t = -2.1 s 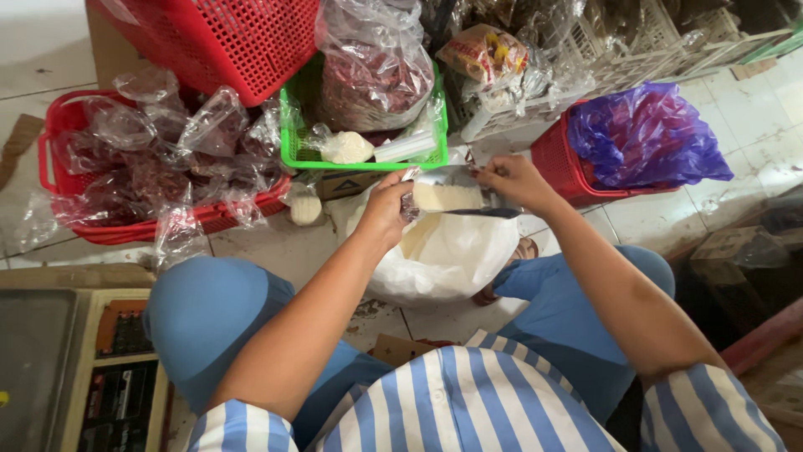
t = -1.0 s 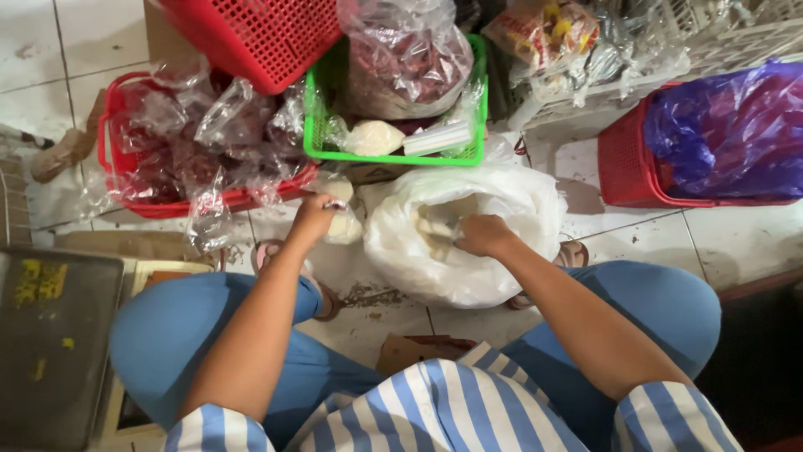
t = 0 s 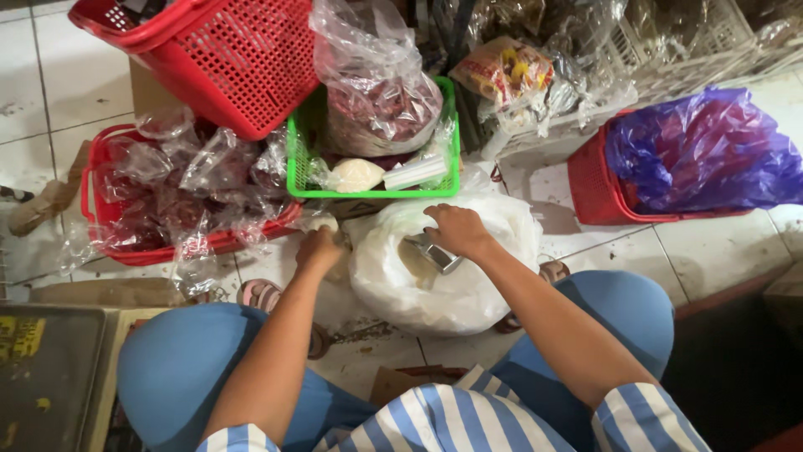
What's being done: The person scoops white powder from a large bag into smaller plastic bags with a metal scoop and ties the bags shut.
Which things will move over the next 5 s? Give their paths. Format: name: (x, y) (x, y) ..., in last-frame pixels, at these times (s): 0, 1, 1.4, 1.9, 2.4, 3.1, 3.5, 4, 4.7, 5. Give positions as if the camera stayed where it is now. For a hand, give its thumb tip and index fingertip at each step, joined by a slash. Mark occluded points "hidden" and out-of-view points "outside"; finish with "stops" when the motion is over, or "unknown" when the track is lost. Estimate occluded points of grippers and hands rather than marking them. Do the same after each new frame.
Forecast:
small clear plastic bag of powder: (336, 264) (337, 264) (331, 261) (322, 257) stops
small clear plastic bag: hidden hidden hidden (411, 158) (461, 131) (429, 250) (421, 239) (430, 210) (433, 237) (448, 212)
left hand: (346, 242)/(328, 231) (345, 303)/(341, 303) (333, 260)/(339, 263) (306, 243)/(314, 239) (294, 238)/(314, 242) (438, 274)/(427, 223) (384, 225)/(383, 222) (363, 195)/(362, 196) (417, 240)/(408, 231) (380, 208)/(376, 208)
right hand: (429, 232)/(428, 214) (430, 173)/(427, 163) (430, 176)/(434, 171) (424, 153)/(431, 149) (465, 128)/(467, 133) (435, 230)/(449, 256) (459, 249)/(462, 242) (500, 193)/(493, 194) (461, 228)/(454, 228) (524, 196)/(517, 194)

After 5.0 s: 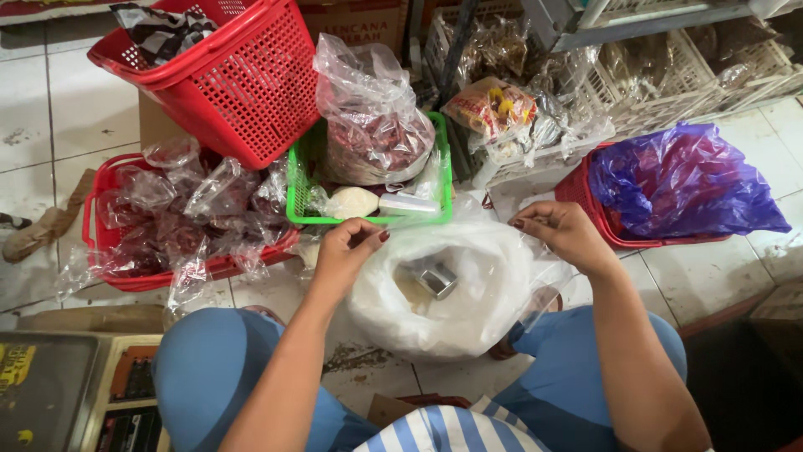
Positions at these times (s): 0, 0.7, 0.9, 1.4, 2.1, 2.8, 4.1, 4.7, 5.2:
small clear plastic bag: (449, 241) (428, 229) (426, 203) (422, 205) (410, 197) (396, 194) (419, 256) (417, 256) (427, 256)
left hand: (385, 239)/(382, 239) (340, 213)/(341, 217) (326, 207)/(327, 213) (325, 212)/(328, 218) (309, 208)/(313, 213) (293, 206)/(295, 211) (400, 242)/(399, 241) (402, 254)/(397, 240) (414, 250)/(416, 247)
right hand: (519, 224)/(513, 223) (527, 260)/(523, 258) (539, 217)/(532, 215) (523, 207)/(529, 217) (515, 198)/(518, 209) (507, 209)/(505, 208) (434, 254)/(439, 256) (441, 248)/(438, 252) (432, 251)/(427, 249)

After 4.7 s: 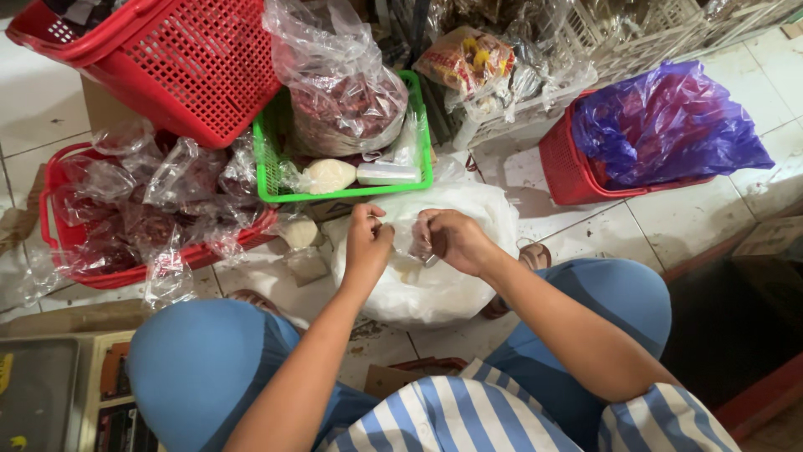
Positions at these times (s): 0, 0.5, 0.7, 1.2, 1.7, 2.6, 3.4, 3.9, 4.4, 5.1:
metal scoop: (424, 254) (424, 254) (424, 254) (424, 254) (424, 254) (411, 247) (417, 248) (402, 264) (420, 255) (438, 234)
small clear plastic bag: (404, 234) (414, 232) (415, 229) (407, 227) (415, 226) (351, 233) (353, 239) (355, 240) (370, 236) (409, 238)
left hand: (388, 231)/(382, 217) (400, 227)/(402, 224) (403, 236)/(396, 223) (389, 218)/(392, 219) (401, 236)/(401, 221) (345, 227)/(335, 219) (345, 238)/(336, 232) (350, 238)/(340, 230) (362, 226)/(356, 224) (410, 218)/(409, 214)
right hand: (429, 224)/(426, 229) (420, 226)/(415, 224) (424, 214)/(415, 214) (412, 230)/(412, 213) (422, 212)/(416, 204) (416, 244)/(414, 241) (424, 241)/(430, 240) (400, 259)/(406, 258) (437, 244)/(445, 248) (462, 233)/(476, 227)

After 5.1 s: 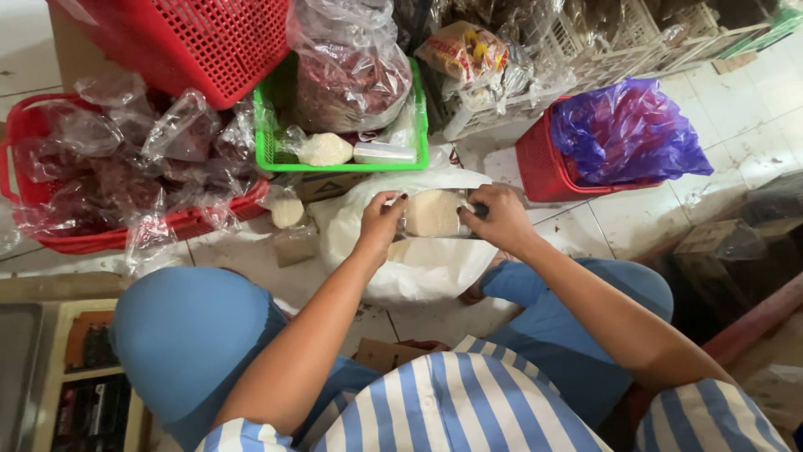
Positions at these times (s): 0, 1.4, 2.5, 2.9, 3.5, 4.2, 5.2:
metal scoop: (438, 213) (402, 233) (390, 270) (404, 250) (439, 213) (422, 217) (418, 246)
small clear plastic bag: (404, 218) (363, 216) (354, 211) (362, 215) (392, 221) (411, 223) (392, 227)
left hand: (407, 199)/(404, 196) (350, 202)/(349, 205) (338, 210)/(341, 212) (348, 209)/(349, 211) (385, 203)/(385, 201) (403, 210)/(411, 196) (383, 221)/(385, 203)
right hand: (462, 213)/(475, 209) (411, 226)/(411, 219) (380, 252)/(382, 246) (415, 234)/(419, 241) (466, 203)/(474, 208) (428, 212)/(445, 206) (443, 254)/(445, 246)

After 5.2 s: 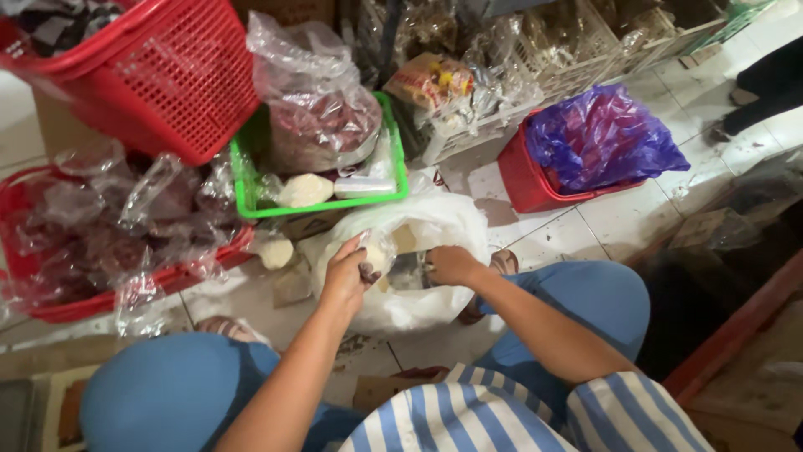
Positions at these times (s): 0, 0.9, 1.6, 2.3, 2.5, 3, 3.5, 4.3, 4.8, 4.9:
metal scoop: (409, 269) hidden hidden (393, 254) stops
small clear plastic bag: (374, 257) (391, 267) (362, 270) (274, 283) (274, 288) (284, 288) (295, 289) stops
small clear plastic bag: hidden hidden hidden hidden hidden hidden (373, 182) (404, 243) (399, 258) (393, 247)
left hand: (365, 253)/(365, 234) (354, 242)/(351, 227) (345, 263)/(350, 266) (249, 263)/(248, 266) (252, 266)/(246, 271) (301, 260)/(298, 258) (341, 245)/(340, 242) (417, 255)/(401, 233) (341, 217)/(346, 226) (330, 213)/(339, 224)
right hand: (431, 276)/(432, 267) (401, 232)/(389, 239) (371, 237)/(358, 244) (255, 276)/(258, 275) (265, 275)/(270, 276) (363, 190)/(360, 185) (387, 191)/(384, 191) (404, 219)/(406, 233) (438, 238)/(435, 239) (447, 218)/(442, 218)

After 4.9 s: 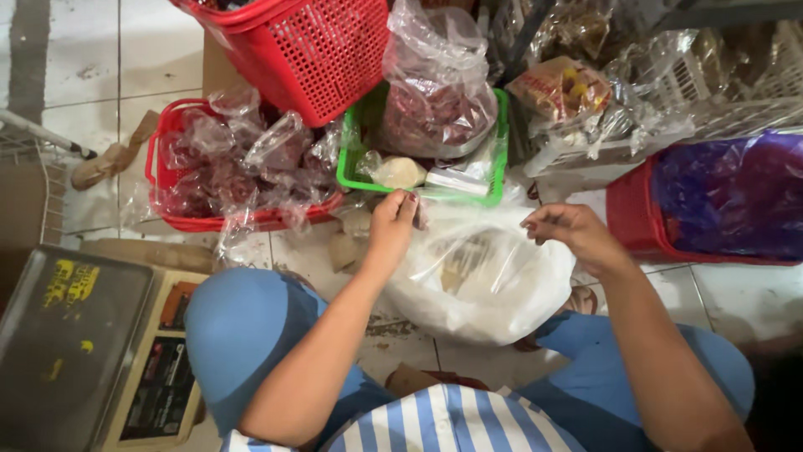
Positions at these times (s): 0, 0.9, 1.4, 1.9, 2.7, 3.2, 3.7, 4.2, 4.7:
small clear plastic bag: (467, 245) (478, 227) (472, 266) (458, 255) (459, 248) (459, 254) (448, 253) (460, 246) (457, 247)
left hand: (415, 196)/(420, 208) (419, 206)/(411, 191) (463, 253)/(464, 251) (440, 231)/(442, 230) (448, 246)/(446, 239) (453, 250)/(455, 249) (430, 252)/(429, 240) (454, 245)/(455, 243) (447, 245)/(448, 238)
right hand: (532, 230)/(526, 229) (515, 219)/(512, 221) (472, 237)/(473, 246) (469, 256)/(481, 251) (472, 240)/(471, 234) (462, 258)/(463, 246) (468, 252)/(464, 250) (463, 254)/(465, 242) (479, 250)/(485, 233)

